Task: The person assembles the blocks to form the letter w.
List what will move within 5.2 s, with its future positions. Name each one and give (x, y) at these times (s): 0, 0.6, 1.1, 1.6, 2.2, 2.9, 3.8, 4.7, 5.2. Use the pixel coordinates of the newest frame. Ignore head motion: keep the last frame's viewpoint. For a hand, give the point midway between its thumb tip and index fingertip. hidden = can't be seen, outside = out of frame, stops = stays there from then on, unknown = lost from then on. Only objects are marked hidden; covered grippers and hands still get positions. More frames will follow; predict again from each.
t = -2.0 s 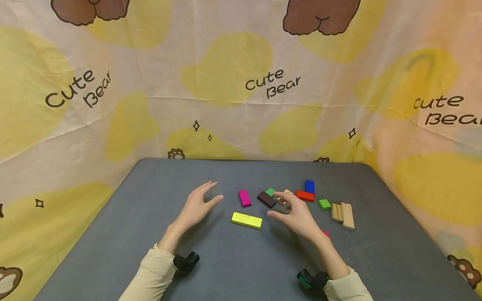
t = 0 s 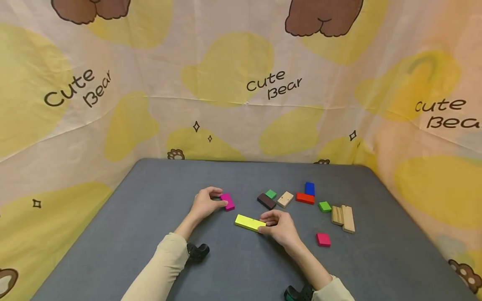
long yellow block: (250, 223) (246, 226) (239, 228) (234, 227) stops
left hand: (222, 197) (216, 200) (215, 201) (216, 200) (216, 200) (222, 205) (223, 212) stops
right hand: (257, 224) (252, 231) (243, 236) (236, 234) (234, 233) (235, 233) (239, 230) (307, 218) (316, 228)

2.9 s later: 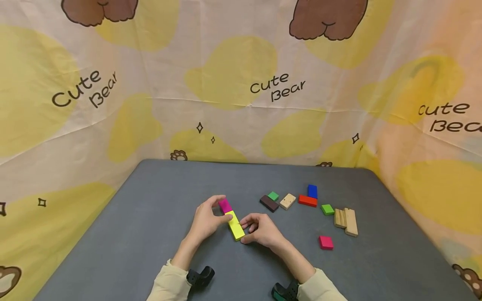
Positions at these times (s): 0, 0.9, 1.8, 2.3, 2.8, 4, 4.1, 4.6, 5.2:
pinkish-red square block: (326, 242) (326, 242) (326, 242) (326, 242) (326, 242) (325, 240) (324, 240) (321, 235) (308, 231)
right hand: (237, 234) (242, 231) (310, 220) (319, 230) (321, 239) (322, 238) (322, 238) (319, 233) (306, 229)

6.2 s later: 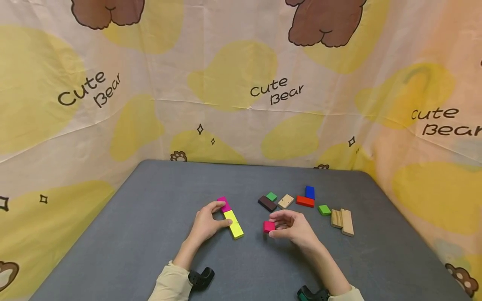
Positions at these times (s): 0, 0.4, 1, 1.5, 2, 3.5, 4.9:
pinkish-red square block: (270, 227) (257, 231) (249, 239) stops
right hand: (267, 225) (254, 230) (246, 238) (245, 239) (245, 238) (248, 230) (265, 203)

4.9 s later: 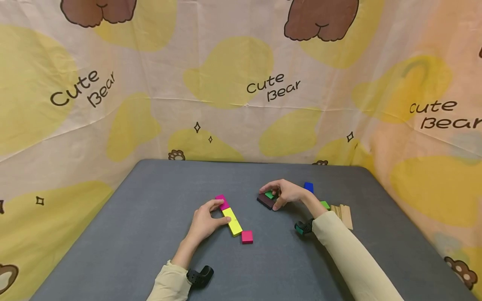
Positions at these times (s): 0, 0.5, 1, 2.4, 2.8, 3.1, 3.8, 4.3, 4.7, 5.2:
dark brown rectangular block: (266, 201) (267, 202) (266, 202) (263, 194) (265, 193) (263, 206) (258, 220) stops
right hand: (264, 201) (264, 202) (264, 200) (261, 193) (262, 192) (260, 205) (255, 219) stops

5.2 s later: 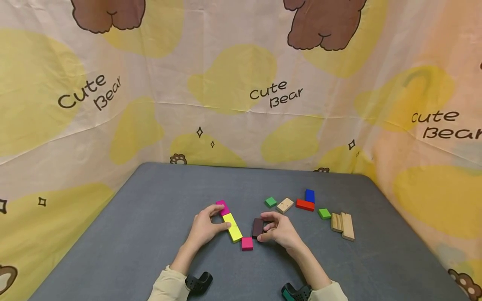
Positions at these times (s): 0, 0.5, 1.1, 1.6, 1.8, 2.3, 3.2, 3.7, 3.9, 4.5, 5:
right hand: (257, 228) (257, 229) (256, 229) (257, 230) (257, 230) (256, 230) (275, 210) (283, 205) stops

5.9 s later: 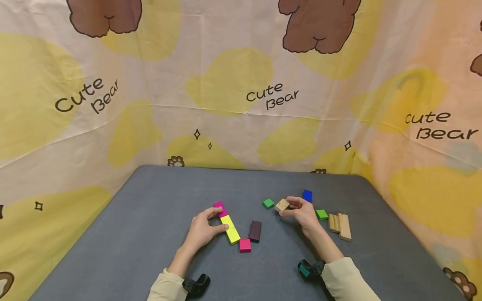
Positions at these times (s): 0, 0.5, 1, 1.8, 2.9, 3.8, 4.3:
short natural wood block with dark spots: (282, 206) (262, 210) (259, 212) stops
right hand: (281, 207) (261, 211) (258, 212) (257, 210) (257, 212) (268, 199) (269, 196)

